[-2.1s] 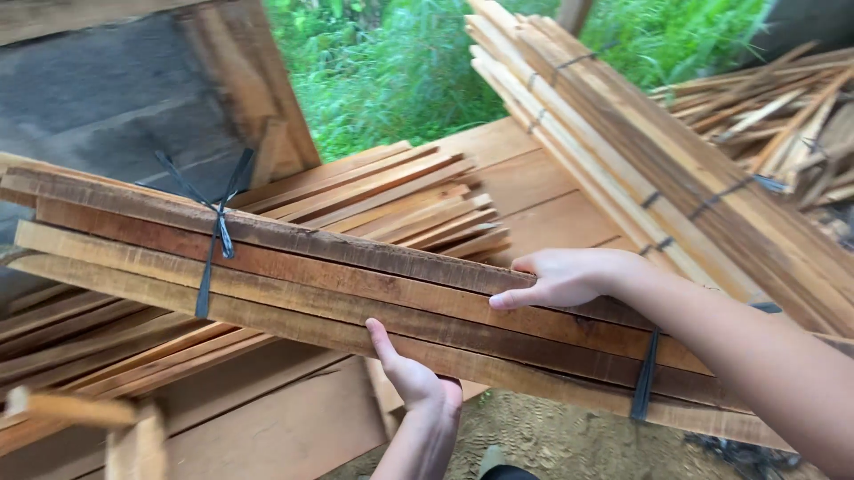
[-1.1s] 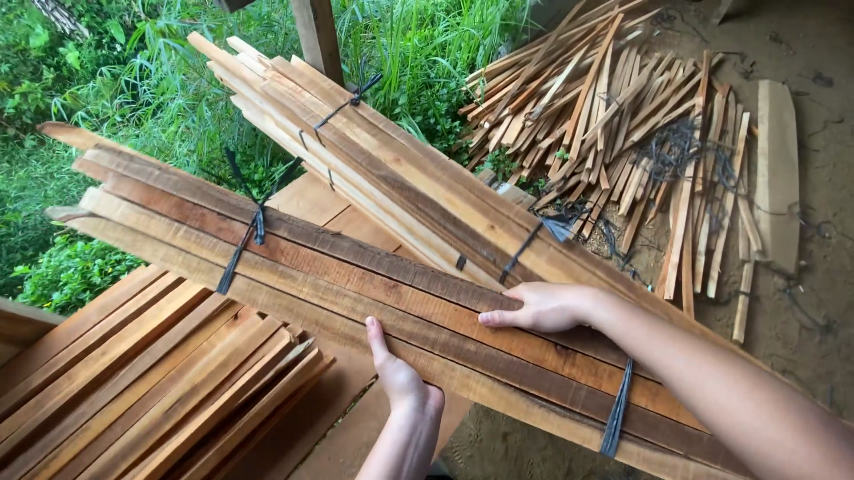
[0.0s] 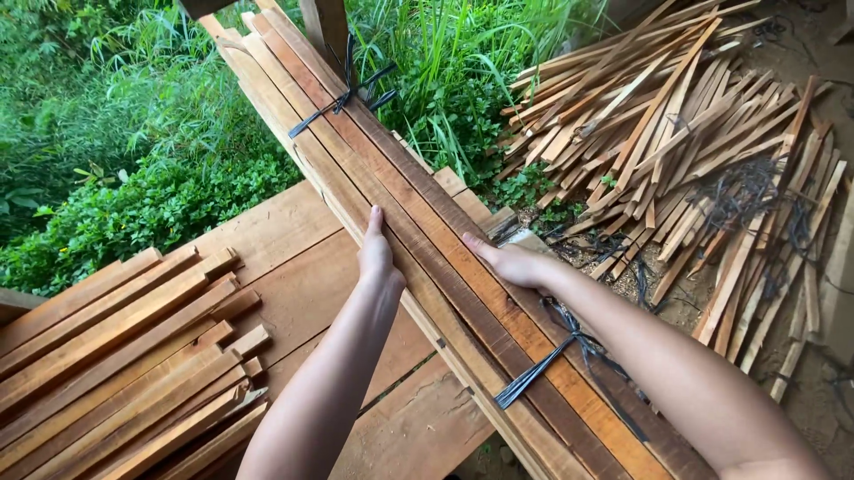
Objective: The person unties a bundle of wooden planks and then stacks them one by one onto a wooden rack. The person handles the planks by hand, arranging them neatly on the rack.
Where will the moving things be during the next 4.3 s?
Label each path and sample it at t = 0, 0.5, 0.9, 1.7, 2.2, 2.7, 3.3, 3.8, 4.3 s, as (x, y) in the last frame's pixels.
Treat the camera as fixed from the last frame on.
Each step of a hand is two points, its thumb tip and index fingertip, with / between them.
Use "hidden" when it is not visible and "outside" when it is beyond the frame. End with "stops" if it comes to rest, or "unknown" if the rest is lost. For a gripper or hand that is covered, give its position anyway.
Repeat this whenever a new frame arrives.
tied bundle of wooden planks: (427, 240) (435, 249) (431, 243) (423, 239) (431, 241) (429, 244) (469, 255) (484, 264) (474, 260)
left hand: (378, 208)/(393, 219) (392, 213)/(340, 219) (429, 313)/(407, 299) (452, 329)/(425, 311) (463, 341)/(435, 322) (537, 397)/(486, 369) (545, 390)/(495, 367) (543, 386)/(505, 362) (543, 399)/(501, 377)
right hand: (465, 239)/(484, 263) (473, 252)/(497, 234) (510, 284)/(511, 280) (518, 289)/(512, 295) (550, 307)/(551, 290) (603, 369)/(606, 368) (612, 360)/(596, 369) (616, 364)/(602, 379) (625, 380)/(595, 389)

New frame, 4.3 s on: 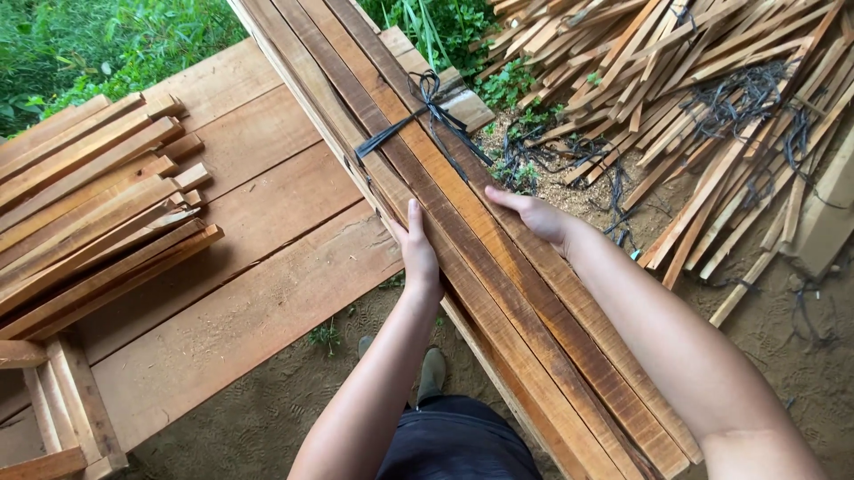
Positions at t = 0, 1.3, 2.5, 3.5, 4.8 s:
tied bundle of wooden planks: (350, 64) outside stops
left hand: (410, 202)/(393, 204) (104, 256)/(55, 234) outside outside outside
right hand: (485, 188)/(475, 215) (184, 217)/(210, 161) outside outside/(9, 340) outside

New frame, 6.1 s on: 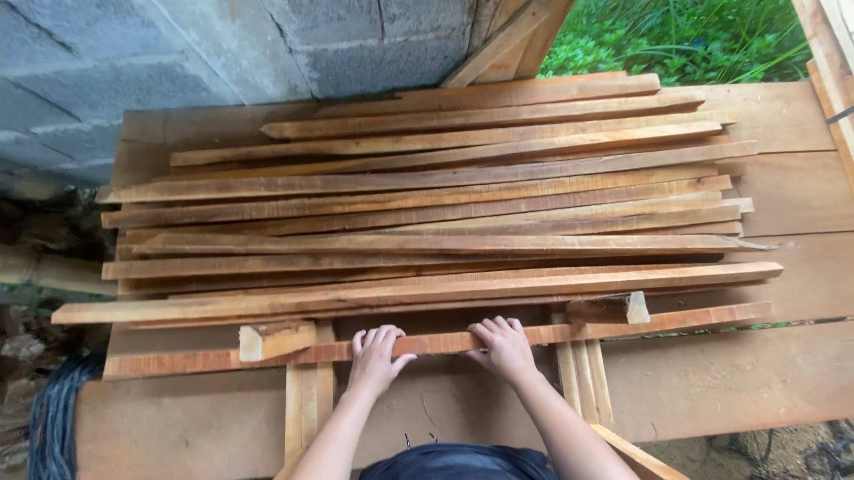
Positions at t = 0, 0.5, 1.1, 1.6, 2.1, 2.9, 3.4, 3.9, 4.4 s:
orange-brown wooden plank: (440, 343) (442, 361) (452, 418) stops
long pale wooden plank: (424, 291) (424, 291) (424, 291) (424, 291) (424, 291) (424, 291) (424, 291) (439, 287) (462, 297)
left hand: (415, 360)/(400, 335) (416, 374)/(402, 351) (420, 434)/(406, 405) (420, 434)/(408, 406) (426, 432)/(411, 415) (432, 425)/(415, 413) (398, 309)/(382, 269) (387, 305)/(378, 283) (392, 309)/(389, 283)
right hand: (471, 355)/(473, 330) (462, 375)/(478, 352) (467, 435)/(483, 409) (465, 434)/(483, 407) (467, 432)/(489, 409) (461, 433)/(478, 409) (481, 302)/(499, 261) (493, 299)/(500, 275) (554, 301)/(562, 269)

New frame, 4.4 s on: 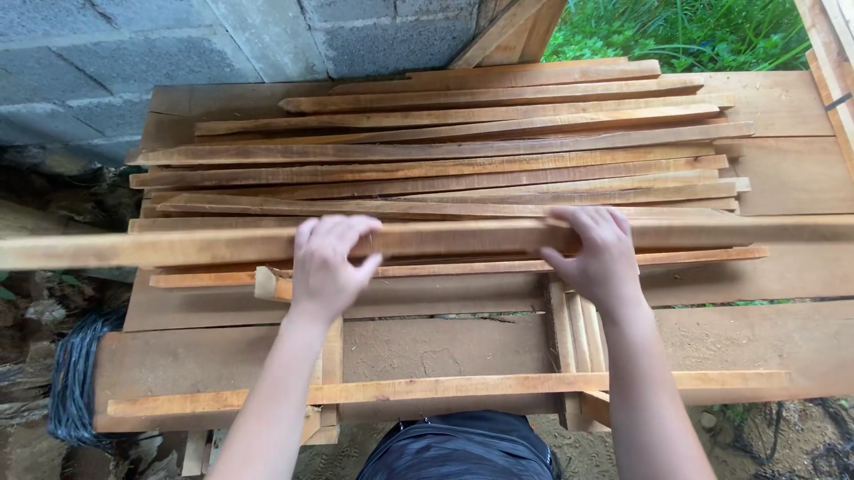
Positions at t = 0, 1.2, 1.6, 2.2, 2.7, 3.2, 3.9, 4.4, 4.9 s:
long pale wooden plank: (447, 239) (445, 305) (445, 336) (455, 363) stops
left hand: (381, 255)/(379, 227) (406, 327)/(392, 295) (409, 352)/(389, 323) (423, 406)/(423, 383) (422, 398)/(422, 383) (419, 394)/(422, 384) (418, 392)/(420, 385) (423, 364)/(416, 365) (399, 269)/(404, 260)
right hand: (537, 248)/(544, 216) (474, 314)/(486, 291) (474, 348)/(486, 324) (454, 371)/(470, 352) (448, 375)/(467, 356) (450, 370)/(461, 350) (442, 369)/(457, 354) (444, 350)/(457, 344) (508, 264)/(514, 253)

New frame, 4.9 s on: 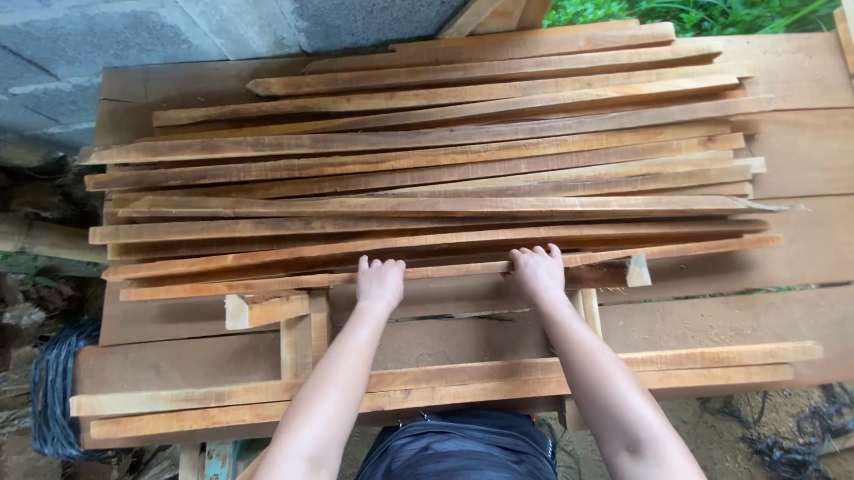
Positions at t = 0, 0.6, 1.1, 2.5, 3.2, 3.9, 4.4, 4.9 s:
wooden plank with dark bark edge: (454, 269) (462, 264) (447, 331) (447, 362) stops
left hand: (394, 280)/(398, 270) (395, 296)/(377, 259) (404, 343)/(390, 325) (429, 410)/(435, 391) stops
right hand: (510, 272)/(516, 260) (511, 285)/(545, 248) (475, 342)/(497, 316) (454, 375)/(457, 353) (446, 368)/(456, 352) (441, 374)/(456, 358) (441, 378)/(456, 364) (436, 376)/(446, 351)

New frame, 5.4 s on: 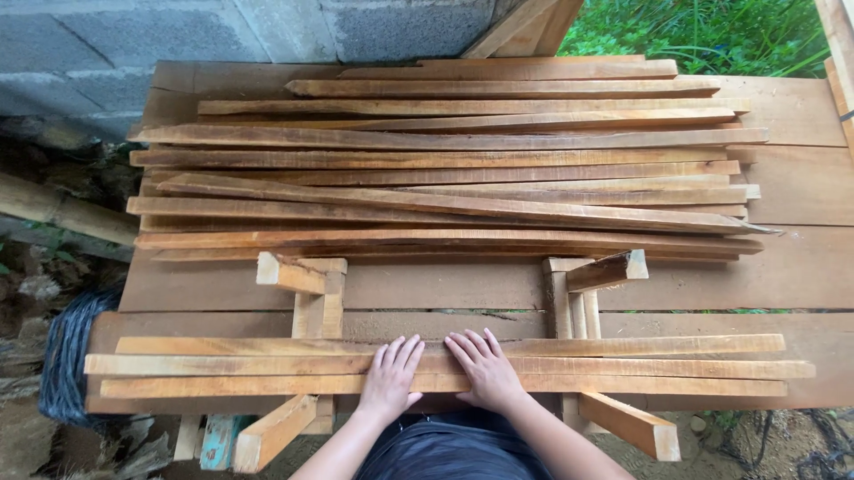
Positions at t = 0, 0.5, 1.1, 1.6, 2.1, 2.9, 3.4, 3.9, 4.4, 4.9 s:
orange-brown wooden plank: (443, 383) (444, 334) (452, 332) (452, 332) (452, 332) (452, 332) (452, 332) (452, 332) (452, 333) (456, 357)
long pale wooden plank: (447, 365) (448, 317) (458, 315) stops
wooden plank with dark bark edge: (447, 349) (448, 303) (457, 301) stops
curved reddish wooden plank: (448, 236) (448, 236) (448, 240) (459, 240) (448, 377) (448, 386) (454, 387) stops
left hand: (420, 395)/(421, 340) (423, 345)/(424, 296) (390, 255)/(388, 236) (380, 255)/(391, 229) (416, 388)/(399, 361) (400, 399)/(390, 375) (407, 393)/(401, 370) (405, 366)/(397, 353) (400, 349)/(385, 319) (415, 387)/(392, 346)
right hand: (456, 399)/(449, 338) (454, 348)/(450, 289) (479, 256)/(485, 237) (509, 261)/(519, 228) (486, 392)/(491, 366) (468, 397)/(490, 376) (466, 398)/(480, 374) (484, 371)/(497, 345) (491, 353)/(509, 325) (489, 371)/(506, 347)

